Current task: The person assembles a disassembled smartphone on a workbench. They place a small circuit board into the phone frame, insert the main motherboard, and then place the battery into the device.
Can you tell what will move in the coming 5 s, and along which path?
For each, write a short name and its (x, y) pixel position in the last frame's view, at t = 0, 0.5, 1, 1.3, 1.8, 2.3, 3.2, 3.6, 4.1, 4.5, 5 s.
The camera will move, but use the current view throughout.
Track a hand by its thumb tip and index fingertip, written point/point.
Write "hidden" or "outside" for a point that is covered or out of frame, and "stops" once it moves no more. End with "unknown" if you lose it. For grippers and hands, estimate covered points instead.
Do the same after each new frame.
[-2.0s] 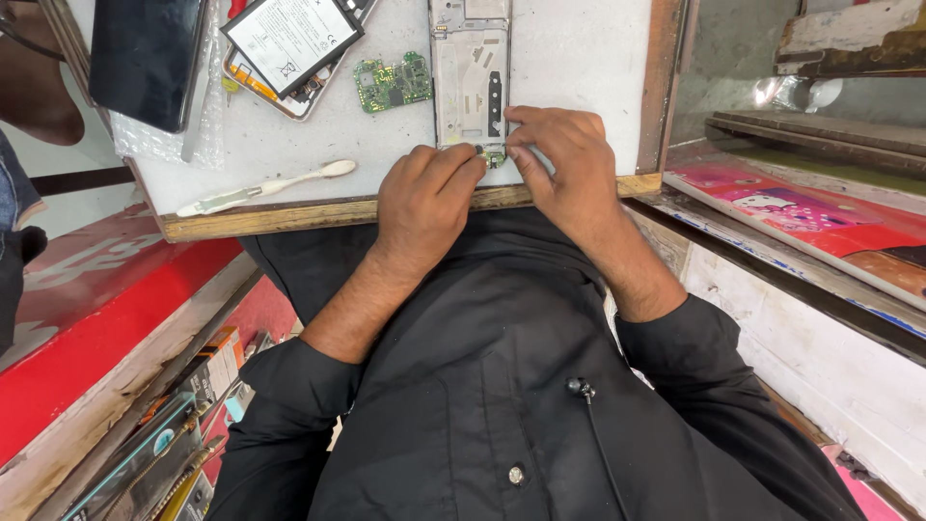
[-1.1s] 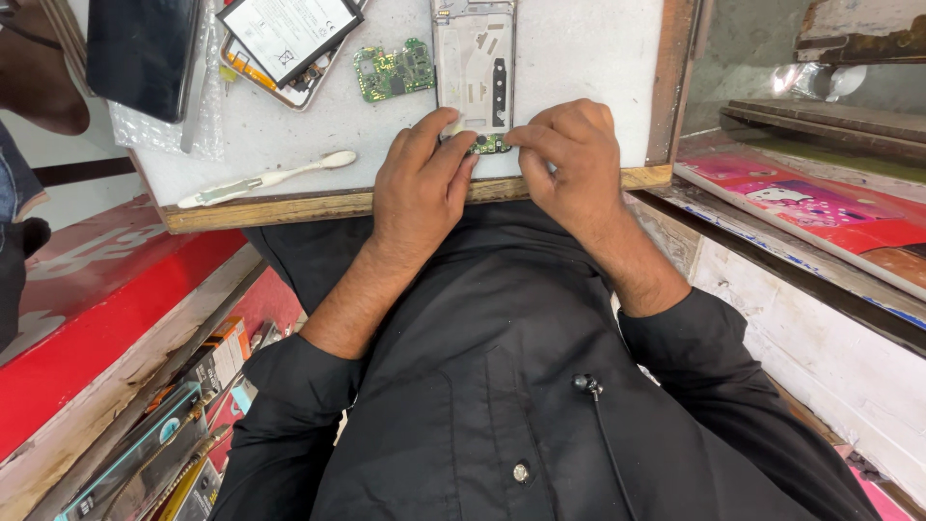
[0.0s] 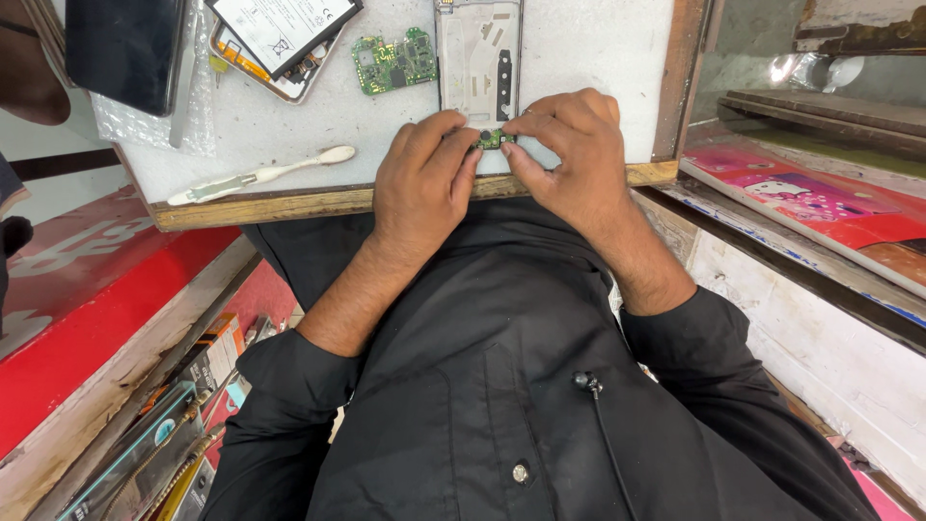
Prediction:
grey phone frame: (479, 48) (479, 48) (479, 48) (479, 48) (479, 48) (479, 48) (479, 48) (479, 48) outside (497, 4) (497, 6)
small narrow green circuit board: (491, 139) (498, 131) (501, 123) (499, 120) (507, 108) (508, 97) (512, 103) (510, 108) (519, 110) stops
green main motherboard: (395, 62) (395, 62) (395, 62) (395, 62) (395, 62) (395, 62) (395, 62) (395, 62) (395, 62) (420, 1) (447, 4)
left hand: (476, 155)/(472, 130) (482, 145)/(481, 127) (475, 155)/(483, 116) (477, 153)/(490, 117) (485, 147)/(496, 108) (482, 140)/(495, 96) (486, 153)/(498, 105) (481, 141)/(479, 108) (410, 68)/outside (413, 63)/outside (451, 76)/(429, 9)
right hand: (509, 149)/(511, 131) (514, 140)/(518, 126) (522, 148)/(515, 124) (521, 151)/(514, 122) (527, 143)/(521, 114) (527, 128)/(525, 100) (532, 133)/(527, 112) (540, 136)/(530, 109) (546, 129)/(540, 105) (549, 128)/(541, 103) (557, 138)/(538, 113)

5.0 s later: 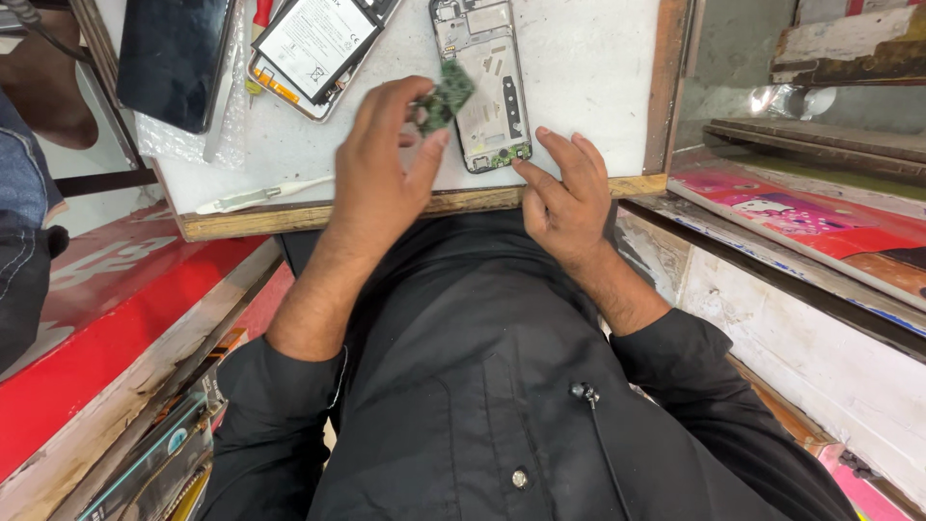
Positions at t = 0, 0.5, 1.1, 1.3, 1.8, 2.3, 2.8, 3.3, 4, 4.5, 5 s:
grey phone frame: (483, 78) (485, 83) (466, 107) (466, 107) (466, 107) (465, 108) (479, 94) (475, 114) (500, 104) (496, 100) (503, 105)
small narrow green circuit board: (505, 156) (521, 157) (531, 148) (531, 148) (531, 148) (531, 148) (527, 160) (499, 234) (495, 230) (489, 226) (486, 226)
green main motherboard: (444, 97) (480, 136) (394, 130) (397, 130) (411, 120) (399, 135) hidden hidden (376, 134) stops
white toothbrush: (285, 188) (285, 188) (285, 188) (285, 188) (267, 175) (242, 173) (234, 177) stops
left hand: (444, 134)/(425, 81) (473, 173)/(458, 133) (399, 167)/(377, 133) (401, 163)/(380, 129) (412, 162)/(393, 132) (384, 162)/(384, 116) (442, 70)/(433, 5) (410, 109)/(356, 30) (494, 239)/(486, 202) (486, 235)/(480, 195) (485, 233)/(480, 198)
right hand: (539, 183)/(521, 162) (496, 182)/(538, 121) (546, 168)/(561, 113) (541, 179)/(539, 148) (542, 178)/(539, 151) (526, 184)/(553, 122) (526, 190)/(569, 106) (535, 207)/(519, 150) (529, 213)/(533, 146) (526, 214)/(527, 150) (517, 220)/(527, 157)

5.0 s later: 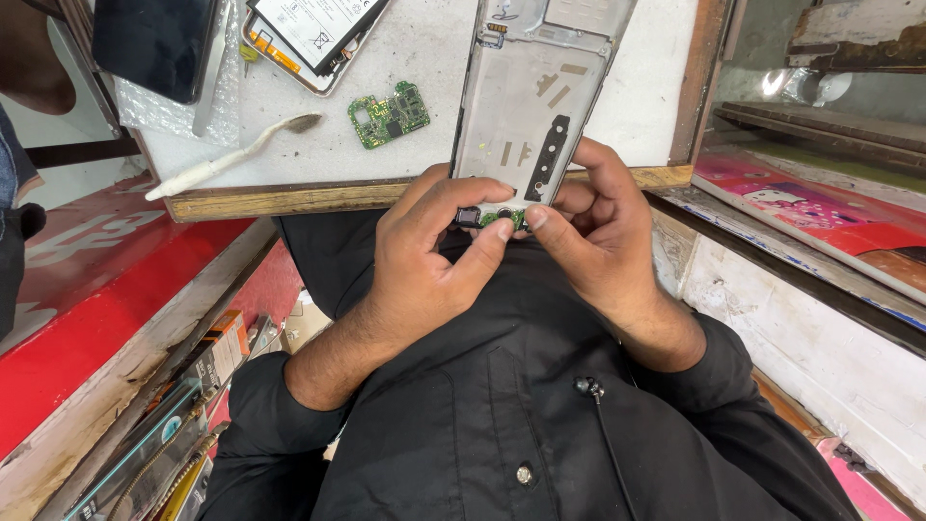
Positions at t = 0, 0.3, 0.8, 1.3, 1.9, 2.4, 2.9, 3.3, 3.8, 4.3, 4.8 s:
grey phone frame: (532, 90) (536, 89) (543, 99) (538, 97) (544, 95) (541, 95) (538, 96) (547, 98) (557, 99) (603, 114) (552, 97)
left hand: (502, 225)/(500, 189) (506, 227)/(446, 131) (504, 230)/(465, 125) (498, 229)/(467, 129) (499, 229)/(467, 125) (500, 224)/(467, 120) (500, 220)/(456, 113) (497, 225)/(456, 110) (507, 220)/(455, 110) (521, 241)/(484, 139) (512, 227)/(483, 135)
right hand: (536, 212)/(548, 145) (536, 210)/(553, 145) (540, 222)/(562, 156) (538, 223)/(559, 155) (542, 221)/(565, 150) (539, 221)/(563, 152) (533, 222)/(557, 152) (533, 224)/(555, 164) (532, 223)/(562, 160) (544, 227)/(586, 169) (557, 236)/(574, 162)

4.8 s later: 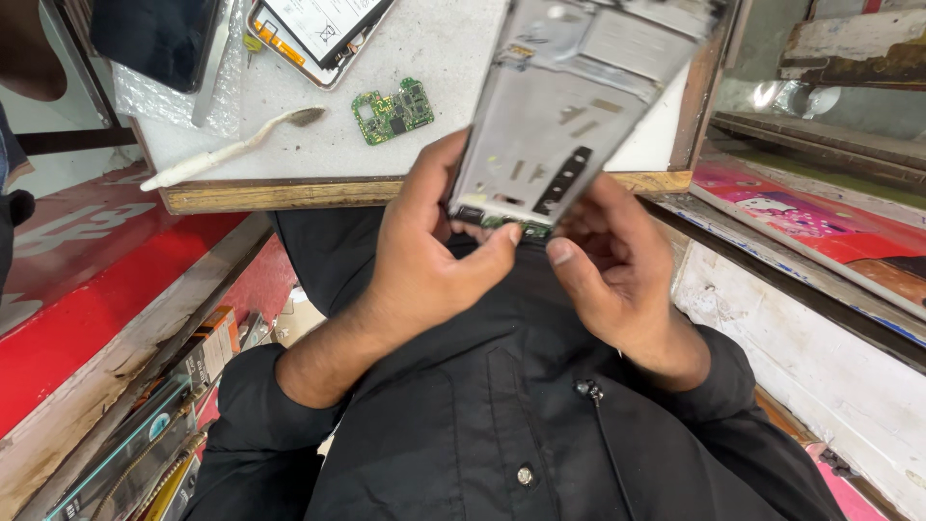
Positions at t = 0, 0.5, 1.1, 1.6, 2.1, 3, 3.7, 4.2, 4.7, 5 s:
grey phone frame: (557, 104) (447, 63) (458, 64) (492, 95) (609, 128) (609, 187) (590, 153) (558, 83) (556, 87) (565, 90)
small narrow green circuit board: (519, 227) (486, 201) (490, 199) (490, 223) (520, 246) (510, 255) (499, 246) (501, 203) (499, 195) (505, 194)
left hand: (512, 231)/(486, 139) (486, 201)/(485, 162) (485, 196)/(476, 152) (480, 222)/(440, 107) (517, 267)/(489, 147) (509, 266)/(493, 171) (507, 248)/(488, 177) (505, 203)/(485, 132) (507, 194)/(484, 131) (509, 198)/(493, 134)
right hand: (557, 241)/(575, 168) outside outside (701, 308)/(743, 263) (561, 250)/(561, 206) (551, 267)/(566, 237) (538, 258)/(550, 223) (542, 211)/(528, 166) (534, 206)/(521, 163) (541, 201)/(531, 163)

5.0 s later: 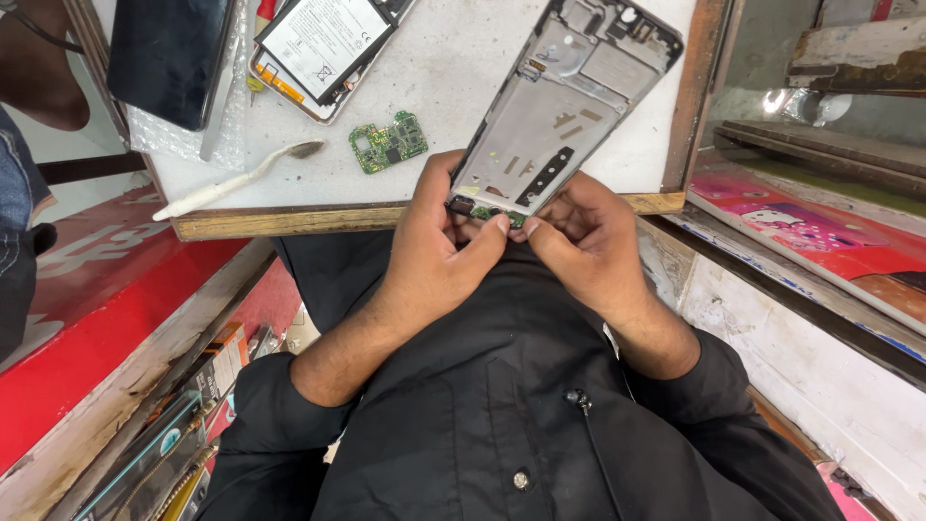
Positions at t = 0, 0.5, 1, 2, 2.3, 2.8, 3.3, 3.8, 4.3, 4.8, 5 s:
grey phone frame: (554, 116) (555, 132) (585, 142) (547, 97) (550, 81) (514, 84) (519, 94) stops
small narrow green circuit board: (498, 217) (494, 218) (494, 220) (509, 206) (540, 185) (550, 164) (576, 148) (565, 153) stops
green main motherboard: (388, 142) (388, 142) (388, 142) (388, 142) (393, 141) (394, 140) (408, 145) (480, 52) (483, 49) stops
left hand: (501, 221)/(484, 159) (498, 221)/(482, 166) (504, 227)/(486, 165) (493, 212)/(485, 160) (390, 171)/(373, 124) (392, 173)/(361, 119) (412, 174)/(377, 128) (478, 94)/(443, 41) (479, 99)/(451, 50) (483, 90)/(465, 41) (486, 79)/(474, 37)
right hand: (533, 223)/(523, 186) (529, 225)/(526, 190) (529, 235)/(535, 202) (539, 204)/(531, 169) (573, 185)/(551, 157) (584, 159)/(561, 95) (601, 132)/(579, 76) (534, 173)/(562, 102) (532, 171)/(556, 112) (534, 169)/(554, 118) (536, 170)/(554, 119)

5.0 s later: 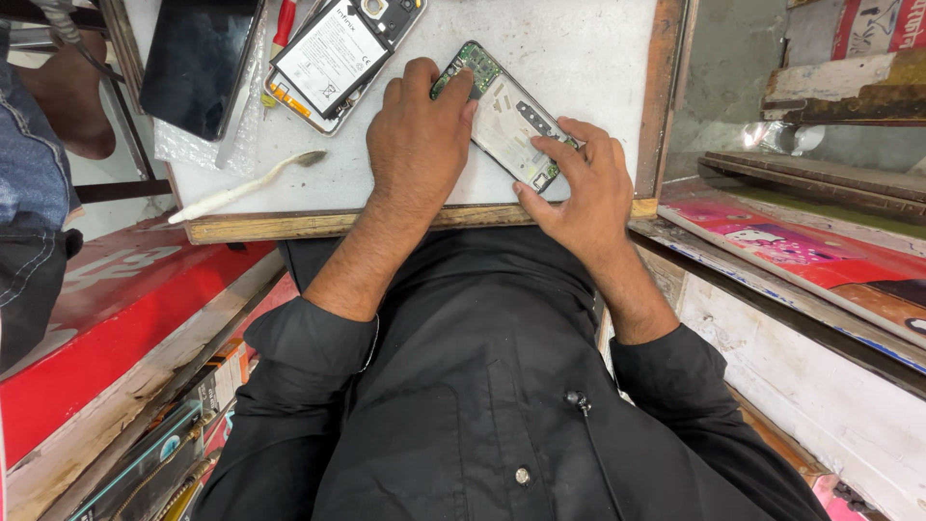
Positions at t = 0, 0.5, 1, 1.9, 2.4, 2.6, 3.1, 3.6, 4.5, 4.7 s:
green main motherboard: (472, 72) (471, 70) (477, 71) (480, 86) (473, 92) (464, 91) (469, 85) (470, 85) (474, 76) (473, 76)
left hand: (475, 107)/(464, 70) (481, 108)/(469, 54) (490, 104)/(459, 65) (477, 126)/(467, 98) (474, 109)/(473, 76) (464, 88)/(460, 56) (467, 83)/(462, 53) (468, 79)/(465, 53) (468, 73)/(457, 42) (471, 89)/(456, 51)

